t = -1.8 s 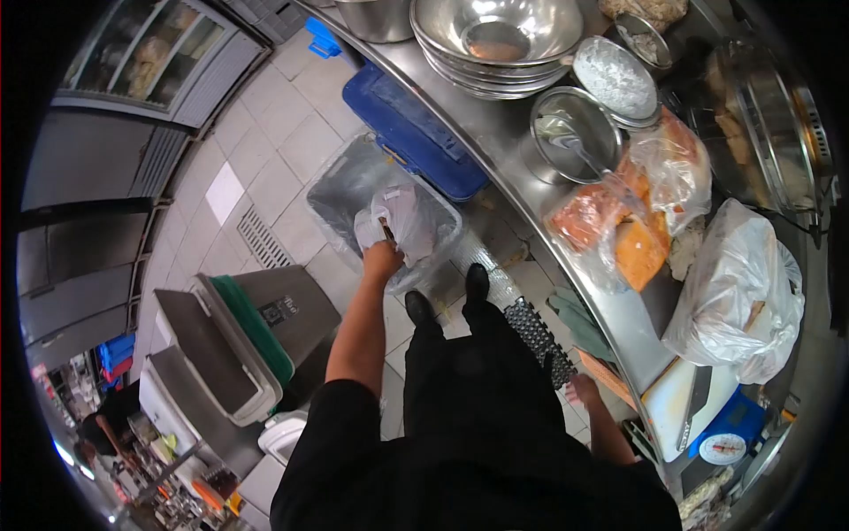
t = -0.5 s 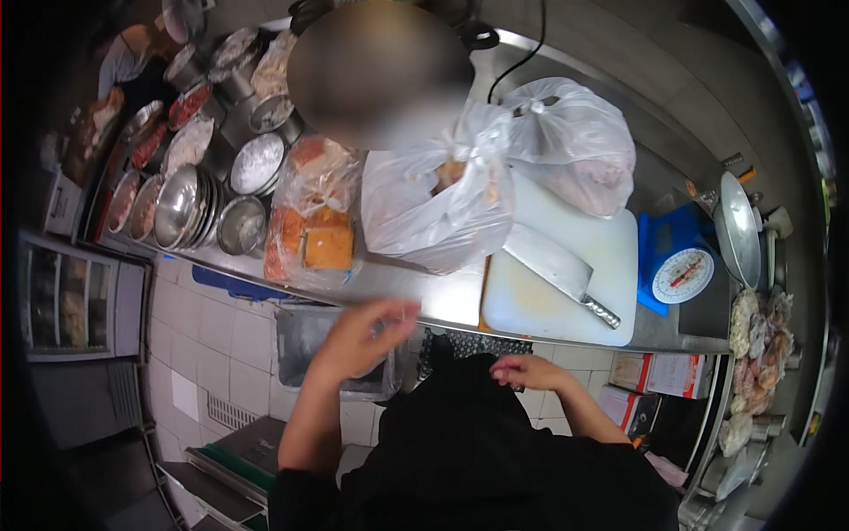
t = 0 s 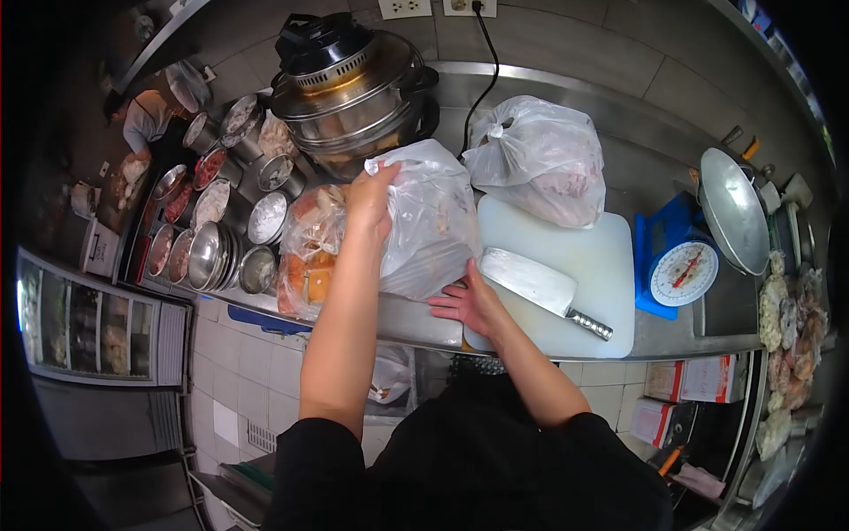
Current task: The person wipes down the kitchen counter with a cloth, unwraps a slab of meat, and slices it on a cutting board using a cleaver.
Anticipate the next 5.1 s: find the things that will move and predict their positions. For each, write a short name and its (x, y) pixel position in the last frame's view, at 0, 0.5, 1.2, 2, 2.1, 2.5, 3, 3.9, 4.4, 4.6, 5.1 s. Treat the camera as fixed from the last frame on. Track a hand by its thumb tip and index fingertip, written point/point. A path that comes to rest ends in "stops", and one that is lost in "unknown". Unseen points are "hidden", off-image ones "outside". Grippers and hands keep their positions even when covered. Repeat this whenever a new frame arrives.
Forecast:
knotted white plastic bag of food: (422, 219) (349, 278) (336, 410) (337, 377) stops
large white plastic bag of meat: (541, 159) (541, 159) (541, 159) (541, 159) (541, 159) (541, 159) (542, 160) (558, 178) (352, 351) (339, 399) (355, 382)
left hand: (402, 155)/(406, 160) (282, 364)/(284, 390) (292, 399)/(295, 405) (306, 380)/(303, 376) (308, 382)/(307, 378) (346, 322)/(348, 312) (513, 112)/(495, 120) (620, 111)/(629, 112) (256, 334)/(250, 348) (269, 391)/(272, 396) (344, 386)/(348, 388)
right hand: (472, 257)/(454, 272) (448, 286)/(408, 291) (370, 338)/(353, 313) (369, 337)/(350, 313) (369, 338)/(350, 314) (373, 340)/(362, 316) (578, 227)/(573, 223) (589, 235)/(590, 220) (459, 385)/(437, 363) (410, 349)/(402, 317) (398, 341)/(385, 310)

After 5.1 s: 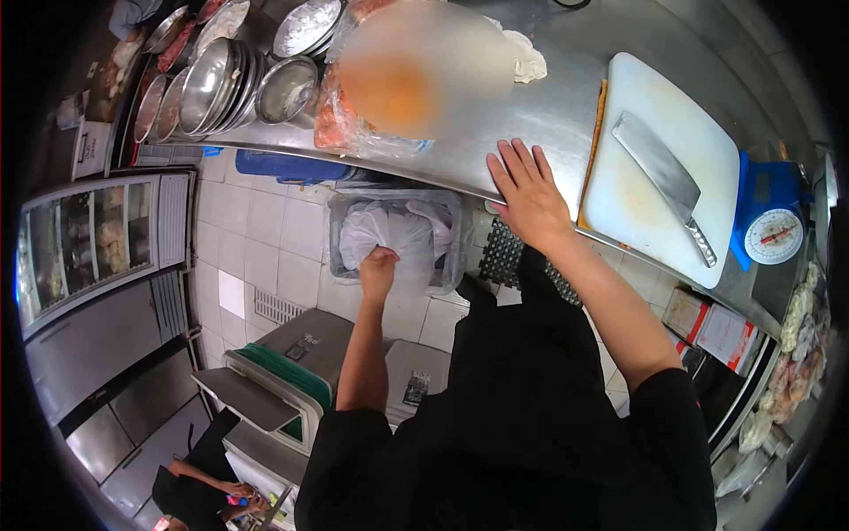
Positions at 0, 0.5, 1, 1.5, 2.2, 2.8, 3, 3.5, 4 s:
large white plastic bag of meat: (398, 246) (428, 232) (432, 243) (432, 243) (432, 243) (432, 243) (432, 243) (432, 243) hidden
white wiping cloth: (525, 57) (525, 57) (525, 57) outside (476, 37) (469, 142) (561, 14) (616, 65) (680, 19)
left hand: (389, 253)/(395, 255) (441, 251)/(443, 237) (414, 296)/(410, 284) (462, 380)/(459, 377) (430, 351)/(431, 346) (460, 375)/(460, 369) (448, 376)/(449, 371) (492, 131)/(491, 120) (583, 2)/outside
right hand: (499, 200)/(492, 153) (497, 201)/(488, 151) (494, 102)/(495, 68) (534, 3)/outside (480, 32)/(462, 16) (504, 137)/(479, 116) (567, 27)/(558, 10) (654, 86)/(637, 57) (702, 34)/(693, 11)

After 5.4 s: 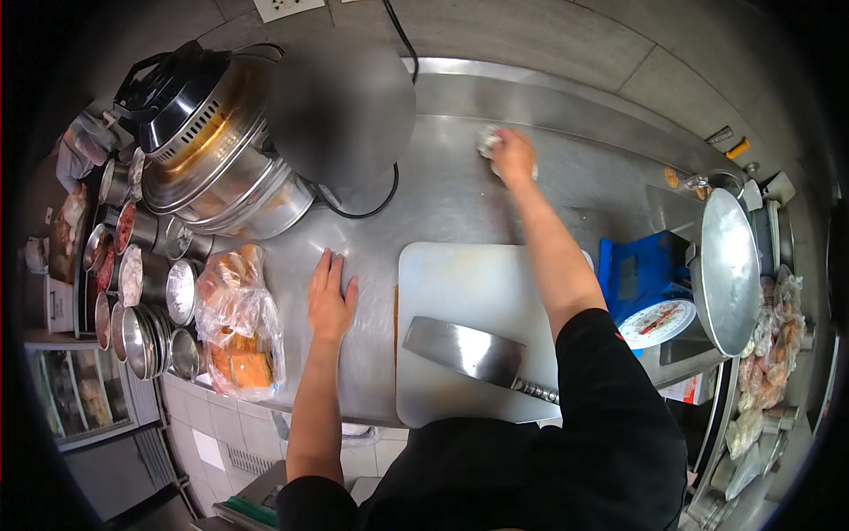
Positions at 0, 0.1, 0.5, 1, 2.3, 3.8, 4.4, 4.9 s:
white wiping cloth: (494, 143) (434, 145) (603, 165) (427, 214) (390, 216) (670, 319) (660, 245) (641, 176)
left hand: (351, 277)/(339, 254) (353, 277)/(340, 255) (351, 277)/(339, 256) (353, 278)/(342, 258) (306, 279)/(310, 270) (460, 452)/(458, 452) (511, 407)/(506, 409) (631, 392)/(619, 394)
right hand: (499, 139)/(495, 131) (444, 154)/(433, 142) (586, 172)/(589, 174) (464, 224)/(454, 207) (370, 248)/(367, 231) (696, 325)/(699, 316) (680, 307)/(681, 301) (705, 407)/(703, 404)

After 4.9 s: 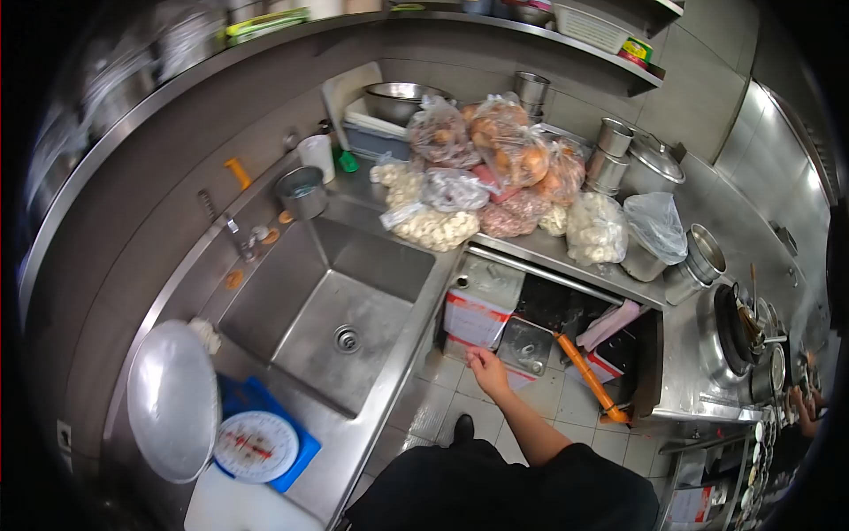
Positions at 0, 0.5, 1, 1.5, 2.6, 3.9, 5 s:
nested stainless steel pots: hidden hidden hidden (483, 80) (491, 100) (490, 81) (483, 83)
left hand: (360, 464)/(368, 467) (433, 331)/(439, 337) (446, 127)/(448, 129) (471, 55)/(465, 58) (476, 95)/(474, 92) (470, 62)/(469, 61) (470, 62)/(470, 63)
right hand: (469, 351)/(469, 347) (552, 247)/(552, 243) (538, 233)/(541, 224) (538, 230)/(540, 221) (536, 237)/(540, 225) (540, 235)/(543, 225) (507, 79)/(510, 96)

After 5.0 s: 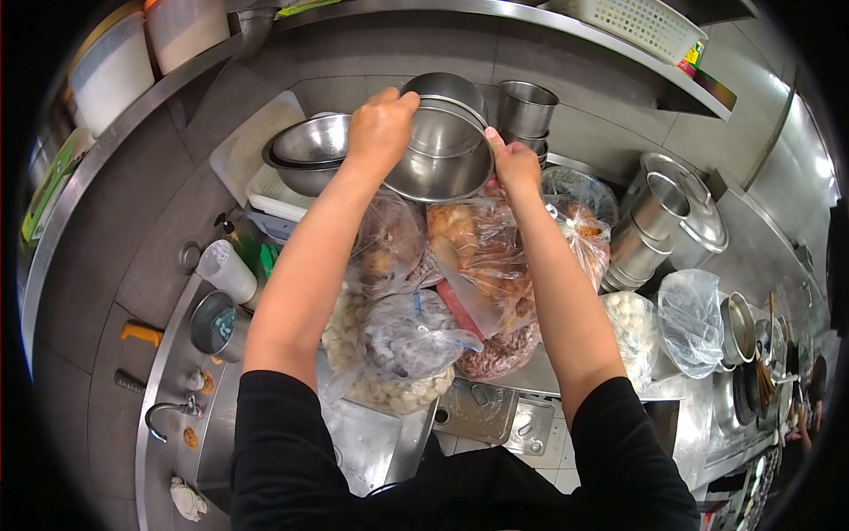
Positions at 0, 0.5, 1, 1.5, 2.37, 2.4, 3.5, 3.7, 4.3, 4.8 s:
nested stainless steel pots: (439, 141) (435, 152) (430, 152) (414, 156) (420, 174) (419, 174) (340, 470) (341, 489) (342, 478) (371, 496)
left hand: (406, 106)/(405, 107) (403, 113)/(401, 112) (381, 131)/(365, 129) (362, 127)/(351, 132) (371, 137)/(349, 153) (370, 138)/(349, 153) (306, 494)/(306, 509) (315, 513)/(312, 521) (327, 517)/(324, 518) outside
right hand: (487, 126)/(495, 156) (483, 129)/(488, 158) (483, 130)/(480, 155) (474, 125)/(473, 147) (473, 132)/(471, 151) (473, 132)/(470, 151) (371, 449)/(383, 441) (362, 461)/(369, 454) (376, 472)/(380, 466) (410, 483)/(400, 473)

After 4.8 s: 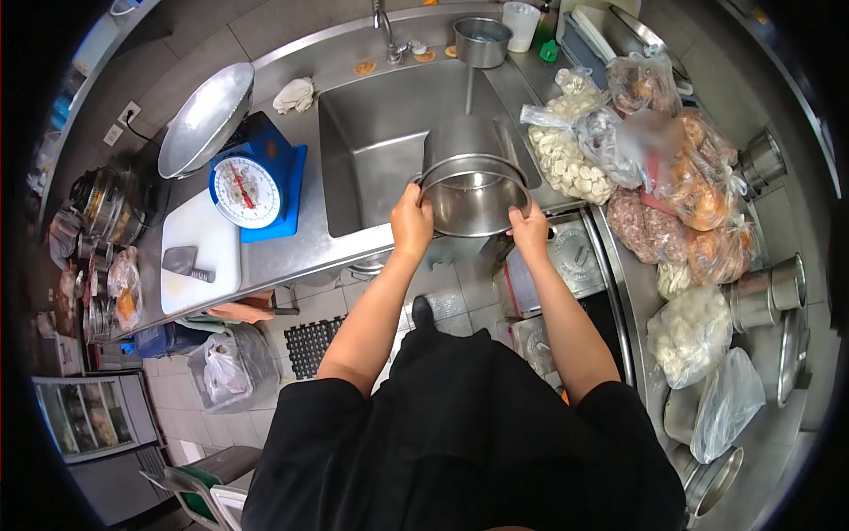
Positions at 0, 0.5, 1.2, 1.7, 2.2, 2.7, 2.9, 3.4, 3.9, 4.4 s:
nested stainless steel pots: (472, 183) (436, 166) (431, 169) (434, 170) (380, 202) (353, 225) (355, 228) (356, 229) (379, 228) (414, 213)
left hand: (425, 190)/(420, 194) (392, 177)/(386, 178) (392, 191)/(387, 188) (394, 194)/(389, 193) (332, 226)/(326, 229) (300, 261)/(312, 257) (305, 265)/(319, 258) (308, 278)/(319, 268) (310, 245)/(318, 248) (358, 158)/(372, 138)
right hand: (512, 204)/(513, 194) (478, 172)/(490, 180) (474, 177)/(476, 170) (474, 179)/(475, 173) (452, 198)/(445, 205) (404, 201)/(417, 224) (408, 203)/(422, 225) (411, 211)/(421, 231) (427, 197)/(444, 201) (455, 234)/(449, 228)

